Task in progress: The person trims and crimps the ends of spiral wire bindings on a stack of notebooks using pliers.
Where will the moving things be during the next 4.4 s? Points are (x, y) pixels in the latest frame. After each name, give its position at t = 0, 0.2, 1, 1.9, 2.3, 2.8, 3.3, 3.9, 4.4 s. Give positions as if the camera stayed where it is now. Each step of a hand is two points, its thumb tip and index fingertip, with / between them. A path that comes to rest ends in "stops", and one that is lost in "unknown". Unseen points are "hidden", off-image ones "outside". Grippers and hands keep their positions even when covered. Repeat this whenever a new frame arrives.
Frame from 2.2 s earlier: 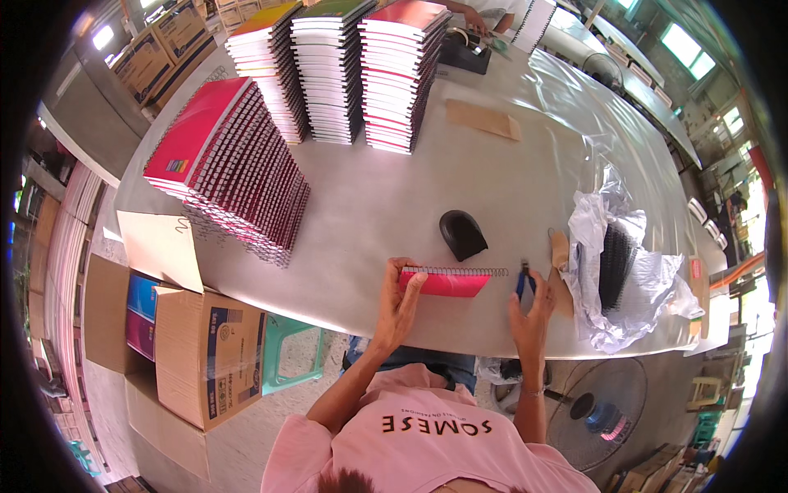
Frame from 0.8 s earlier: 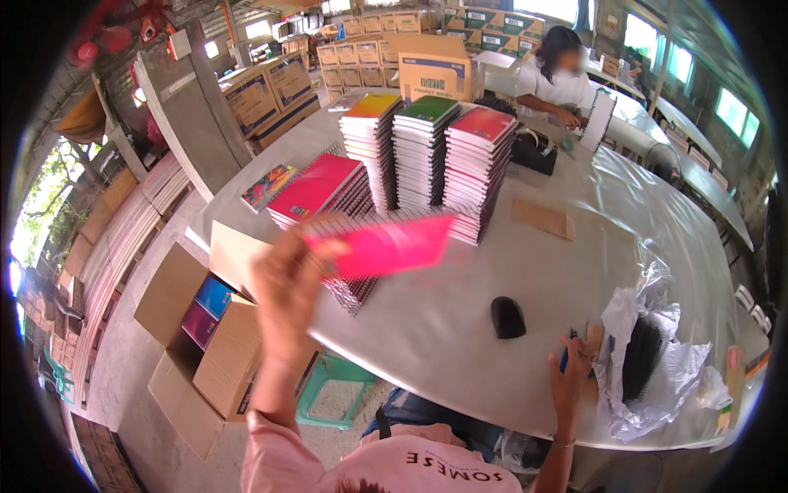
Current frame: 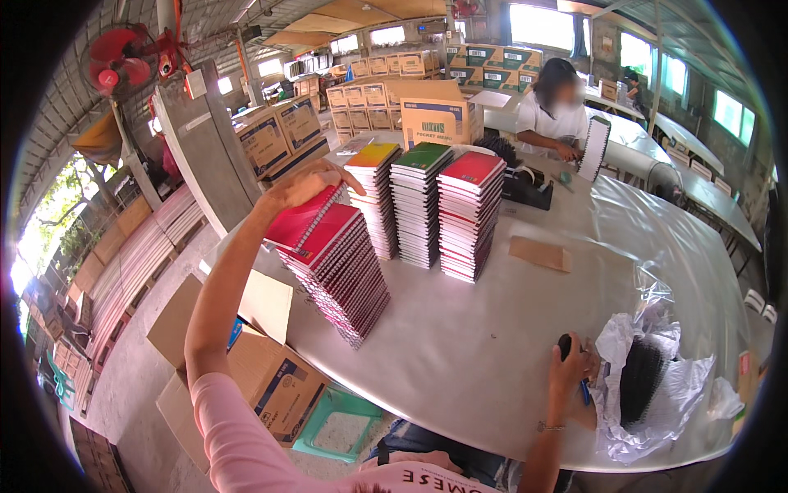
pink spiral notebook: (302, 219) (309, 229) (310, 238) (312, 244) (312, 244) (301, 258) (327, 247) (394, 261) (471, 263)
stack of pink spiral notebooks: (339, 274) (339, 274) (339, 274) (339, 274) (338, 276) (324, 285) (348, 278) (405, 295) (467, 298)
left hand: (335, 181)/(355, 192) (349, 195)/(364, 208) (363, 209)/(370, 220) (283, 323)/(273, 305) (332, 348)/(320, 327) (330, 347)/(320, 331) (339, 342)/(333, 325) (375, 344)/(375, 332) (423, 339)/(431, 320)
right hand: (554, 351)/(569, 334) (555, 349)/(566, 339) (557, 346)/(564, 338) (400, 281)/(397, 281) (362, 259)/(358, 268) (356, 275)/(352, 277) (373, 274)/(372, 273) (441, 280)/(438, 283) (497, 295)/(491, 292)

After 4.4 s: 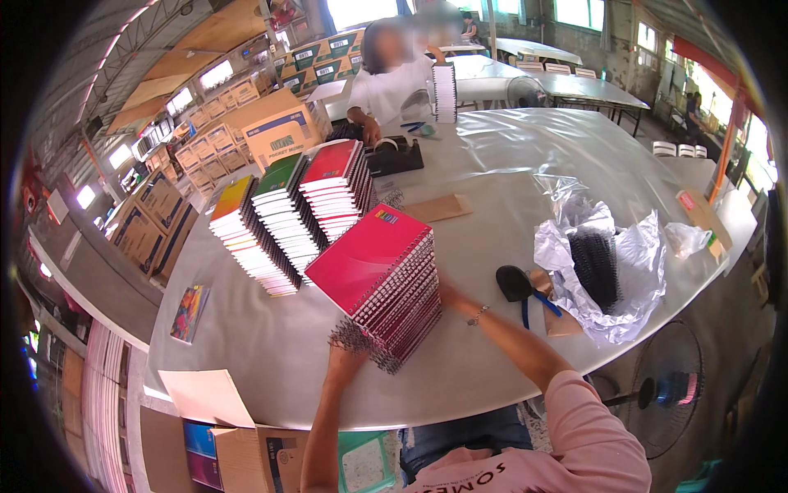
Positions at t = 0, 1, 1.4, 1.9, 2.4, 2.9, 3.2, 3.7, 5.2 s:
pink spiral notebook: (368, 256) (376, 246) (376, 246) (376, 246) (376, 246) (376, 246) (376, 246) (376, 246) (364, 240)
blue-handled cutting pliers: (536, 302) (536, 302) (536, 302) (536, 302) (534, 321) (504, 353) (483, 354) (474, 316) (432, 203)
left hand: (369, 348)/(365, 326) (378, 337)/(376, 321) (374, 342)/(374, 323) (377, 345)/(371, 326) (373, 345)/(364, 328) (374, 345)/(362, 324) (375, 343)/(364, 324) (320, 324)/(314, 302) (293, 252)/(330, 219)
right hand: (411, 270)/(404, 270) (519, 338)/(545, 303) (515, 334)/(540, 302) (515, 329)/(534, 305) (539, 335)/(541, 318) (520, 352)/(487, 347) (500, 342)/(457, 347) (466, 333)/(469, 289) (409, 213)/(450, 173)

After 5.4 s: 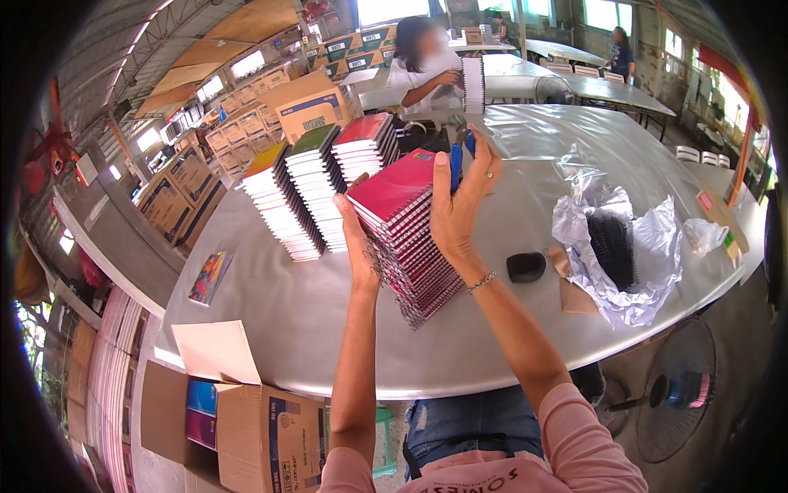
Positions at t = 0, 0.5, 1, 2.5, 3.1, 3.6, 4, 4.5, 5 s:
blue-handled cutting pliers: (461, 155) (478, 165) (441, 239) (433, 233) (428, 235) (436, 240) (428, 242) (437, 245) (427, 251)
left hand: (333, 195)/(366, 177) (311, 207)/(346, 185) (377, 246)/(363, 223) (375, 236)/(368, 220) (380, 236)/(373, 221) (349, 236)/(365, 222) (379, 238)/(376, 226) (363, 238)/(365, 227) (382, 245)/(377, 237)
right hand: (433, 158)/(471, 128) (450, 175)/(476, 141) (433, 263)/(449, 214) (431, 251)/(441, 213) (425, 251)/(441, 218) (435, 257)/(447, 220) (427, 258)/(441, 224) (436, 260)/(449, 226) (427, 268)/(445, 243)

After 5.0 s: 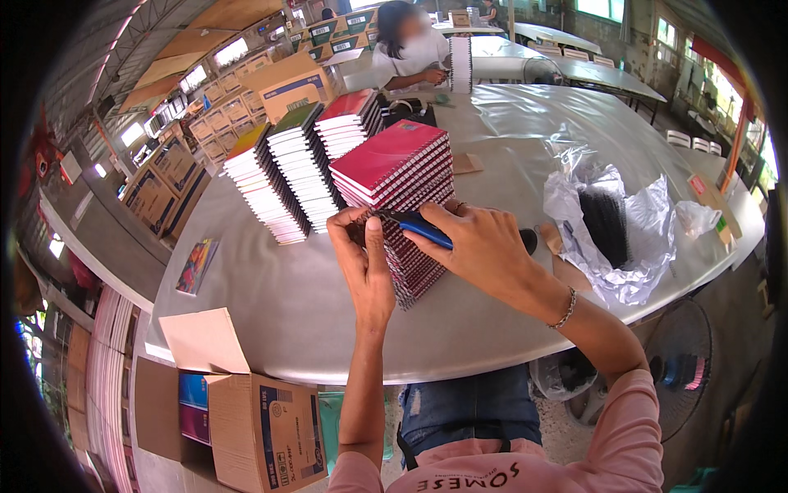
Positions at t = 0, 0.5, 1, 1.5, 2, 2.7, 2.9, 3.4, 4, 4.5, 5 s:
blue-handled cutting pliers: (416, 226) (423, 228) (424, 234) (417, 236) (428, 239) (431, 243) (424, 244) (430, 247) (427, 255) (425, 254) (431, 257)
bunch of black wire offcuts: (356, 232) (355, 236) (352, 240) (357, 243) (358, 245) (353, 252) (364, 252) (358, 255) (362, 258) (373, 261) (375, 263)
left hand: (369, 219)/(363, 212) (367, 222)/(358, 210) (362, 226)/(359, 217) (371, 233)/(363, 224) (368, 235)/(360, 223) (359, 240)/(357, 229) (373, 242)/(368, 234) (363, 243)/(361, 235) (371, 248)/(368, 240) (384, 249)/(379, 243) (380, 252)/(379, 242)
right hand: (416, 243)/(435, 217) (425, 244)/(434, 203) (420, 247)/(438, 226) (415, 251)/(429, 220) (426, 253)/(439, 218) (428, 256)/(440, 224) (423, 257)/(433, 222) (425, 261)/(438, 234) (422, 267)/(435, 245) (422, 266)/(433, 240) (428, 272)/(438, 238)

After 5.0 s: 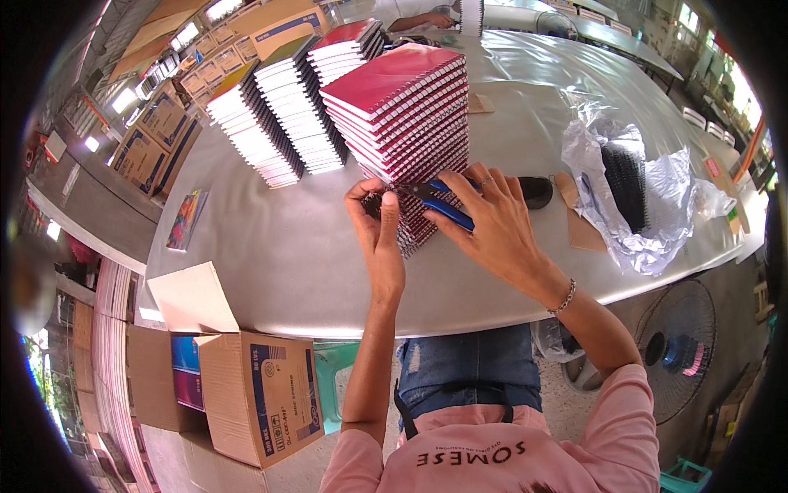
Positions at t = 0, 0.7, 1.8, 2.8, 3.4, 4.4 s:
blue-handled cutting pliers: (438, 200) (442, 204) (438, 210) (438, 213) stops
bunch of black wire offcuts: (373, 205) (376, 206) (379, 215) (382, 220) stops
left hand: (379, 192)/(378, 182) (385, 197)/(379, 185) (389, 204)/(387, 196) (394, 211)/(390, 203) (394, 211)/(390, 203) (401, 215)/(393, 205)
right hand: (434, 216)/(447, 178) (438, 219)/(450, 186) (434, 224)/(448, 203) (435, 229)/(445, 198) (435, 225)/(447, 205) (436, 229)/(448, 207)

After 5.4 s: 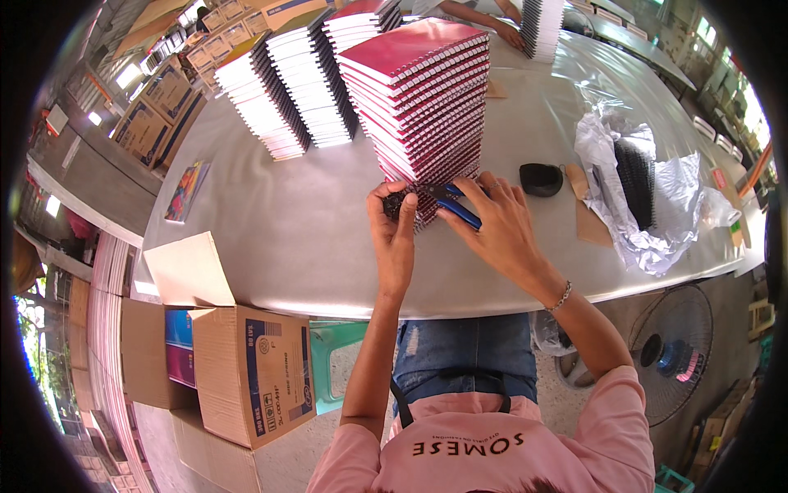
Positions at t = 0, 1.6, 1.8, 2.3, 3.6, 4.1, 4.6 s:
blue-handled cutting pliers: (451, 201) (452, 210) (447, 210) (452, 213) (449, 222) stops
bunch of black wire offcuts: (394, 203) (398, 212) (397, 211) (396, 214) (396, 220) stops
left hand: (408, 197)/(402, 186) (410, 204)/(403, 192) (407, 204)/(403, 195) (410, 207)/(402, 195) (412, 211)/(407, 204) stops
right hand: (447, 213)/(460, 183) (449, 222)/(460, 193) (444, 220)/(456, 199) (450, 226)/(459, 196) (444, 227)/(457, 216) (445, 228)/(454, 205) (443, 227)/(454, 206)

